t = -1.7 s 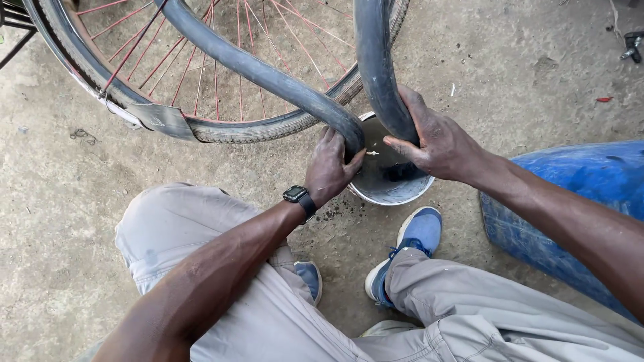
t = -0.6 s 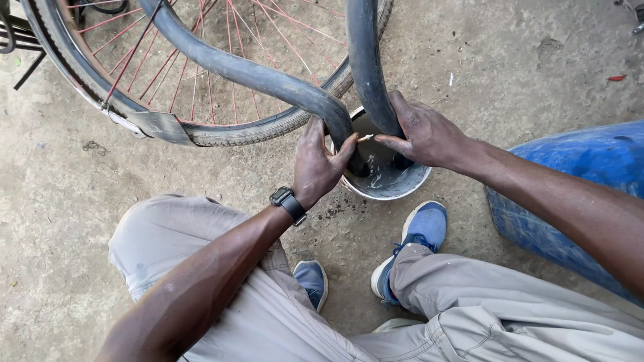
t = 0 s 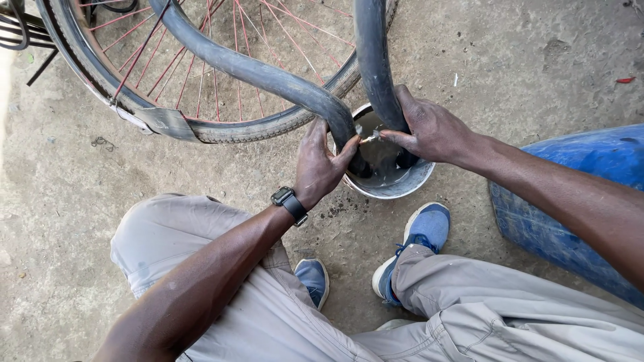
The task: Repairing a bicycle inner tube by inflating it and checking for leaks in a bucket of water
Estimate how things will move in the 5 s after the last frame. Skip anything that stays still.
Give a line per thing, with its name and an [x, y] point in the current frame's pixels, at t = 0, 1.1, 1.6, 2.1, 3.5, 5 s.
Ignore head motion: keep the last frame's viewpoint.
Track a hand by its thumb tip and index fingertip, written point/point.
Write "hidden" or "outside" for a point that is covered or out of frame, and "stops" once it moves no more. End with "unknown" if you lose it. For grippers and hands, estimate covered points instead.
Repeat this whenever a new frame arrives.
black bicycle inner tube: [334, 113] outside [300, 147] [314, 188] outside [324, 201]
left hand: [359, 138]/[341, 123] [311, 39]/[292, 28] [327, 162]/[314, 153] [269, 134]/[256, 127] outside outside

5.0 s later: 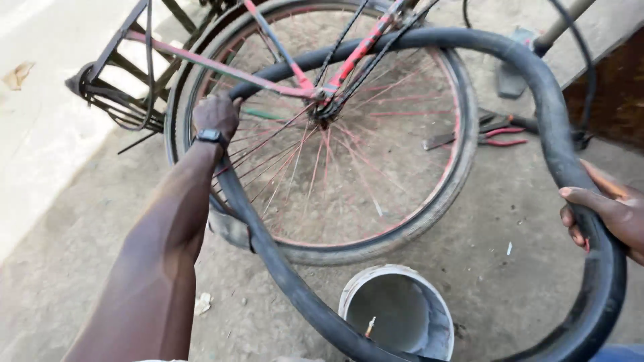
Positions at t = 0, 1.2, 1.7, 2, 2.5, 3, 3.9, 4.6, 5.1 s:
black bicycle inner tube: [357, 345] [399, 317] outside outside outside [352, 270] [351, 272] stops
left hand: [241, 99]/[225, 102] [291, 251]/[296, 271] [339, 317]/[332, 313] [306, 268]/[305, 249] [343, 300]/[329, 284] [355, 304]/[357, 274] [354, 305]/[357, 272] [358, 303]/[350, 273] [354, 301]/[344, 280]

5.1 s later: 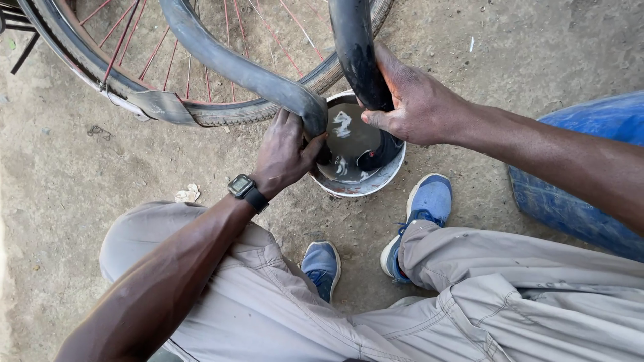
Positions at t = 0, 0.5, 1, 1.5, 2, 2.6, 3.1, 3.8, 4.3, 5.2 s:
black bicycle inner tube: [310, 109] [304, 101] [310, 104] [309, 105] [308, 104] [305, 102] [306, 101] [306, 99] [339, 157] [300, 146]
left hand: [323, 137]/[309, 121] [321, 127]/[301, 111] [327, 134]/[306, 105] [326, 132]/[305, 112] [325, 131]/[306, 119] [322, 129]/[310, 110] [321, 125]/[307, 114] [319, 123]/[304, 116] [278, 113]/[255, 88] [146, 135]/[126, 127]
right hand: [367, 116]/[351, 60] [367, 117]/[353, 61] [357, 129]/[350, 84] [364, 124]/[358, 82] [367, 122]/[370, 86] [372, 115]/[375, 74] [378, 111]/[374, 62] [379, 111]/[376, 42] [413, 38]/[420, 45] [427, 127]/[397, 96]

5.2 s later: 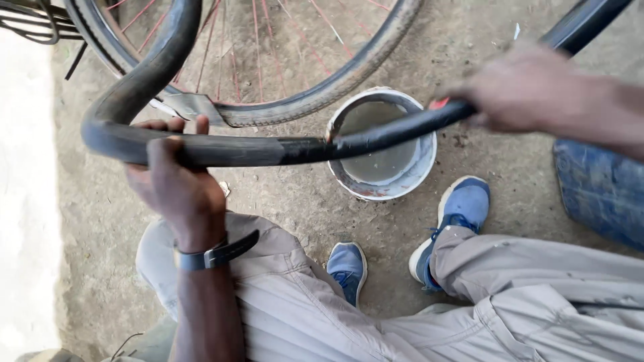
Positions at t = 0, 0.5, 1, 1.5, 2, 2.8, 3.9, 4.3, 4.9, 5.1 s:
black bicycle inner tube: [330, 150] [375, 139] [384, 127] [379, 92] [369, 100] [365, 102] [363, 100] [369, 101] [372, 98] [375, 100]
left hand: [181, 140]/[163, 133] [364, 205]/[386, 217] [366, 161]/[365, 135] [371, 126]/[371, 76] [361, 133]/[362, 82] [355, 134]/[359, 83] [352, 135]/[353, 81] [355, 134]/[355, 82] stops
right hand: [467, 127]/[433, 95] [530, 7]/outside [519, 24]/outside [400, 157]/[408, 156] [397, 157]/[393, 169] [411, 52]/[406, 61] [405, 49]/[411, 65] [407, 56]/[413, 72] [418, 73]/[423, 99] [420, 65]/[422, 82]

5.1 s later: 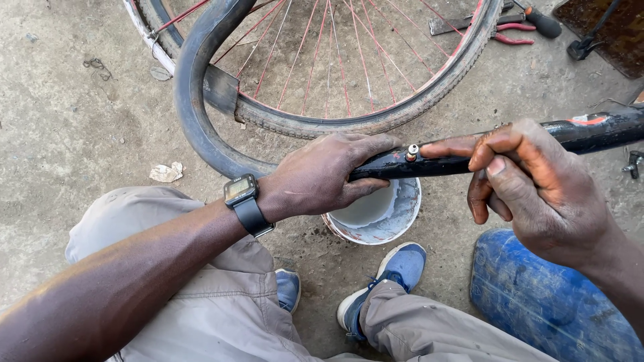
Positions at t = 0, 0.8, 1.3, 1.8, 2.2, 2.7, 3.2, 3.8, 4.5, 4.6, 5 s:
black bicycle inner tube: [413, 164] [413, 166] [414, 171] [415, 172] [414, 172] [418, 187] [416, 183] [430, 160] [449, 166] [453, 163] [461, 154]
left hand: [386, 188]/[401, 142] [383, 187]/[399, 146] [385, 189]/[398, 151] [386, 188]/[398, 152] [384, 188]/[393, 154] [375, 194]/[387, 169] [379, 191]/[394, 165] [388, 171]/[408, 137] [419, 203]/[426, 175] [424, 198]/[428, 168] [423, 186]/[427, 164]
right hand: [489, 162]/[481, 174] [495, 148]/[491, 156] [482, 166]/[476, 175] [479, 181]/[464, 186] [470, 190]/[459, 191] [453, 177]/[435, 176] [473, 161]/[454, 153] [452, 168]/[457, 131] [494, 189]/[502, 125] [518, 187]/[533, 156] [413, 251]/[421, 183]

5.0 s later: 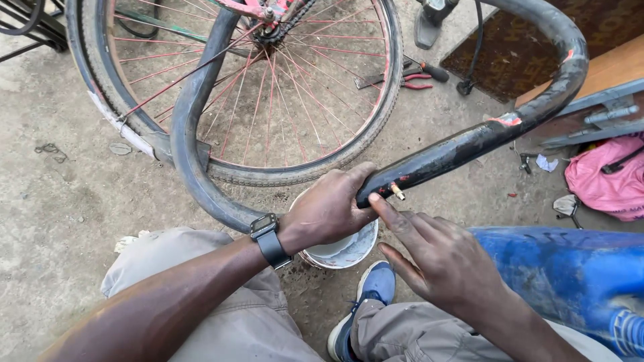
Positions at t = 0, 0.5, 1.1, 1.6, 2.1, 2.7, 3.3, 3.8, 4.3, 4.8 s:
black bicycle inner tube: [396, 178] [396, 177] [395, 175] [397, 171] [399, 166] [399, 169] [392, 169] [406, 182] [413, 207] [413, 201]
left hand: [377, 205]/[376, 189] [379, 202]/[373, 192] [380, 205]/[376, 182] [387, 204]/[380, 172] [382, 195]/[377, 184] [387, 196]/[378, 181] [375, 200]/[372, 187] [388, 215]/[378, 205] [398, 236]/[393, 217] [397, 231]/[393, 219]
right hand: [379, 253]/[374, 202] [373, 260]/[373, 199] [380, 238]/[372, 224] [329, 244]/[333, 244] [397, 249]/[398, 252] [389, 242]/[385, 235] [382, 248]/[377, 236] [408, 268]/[391, 233] [425, 285]/[405, 245] [427, 284]/[405, 242]

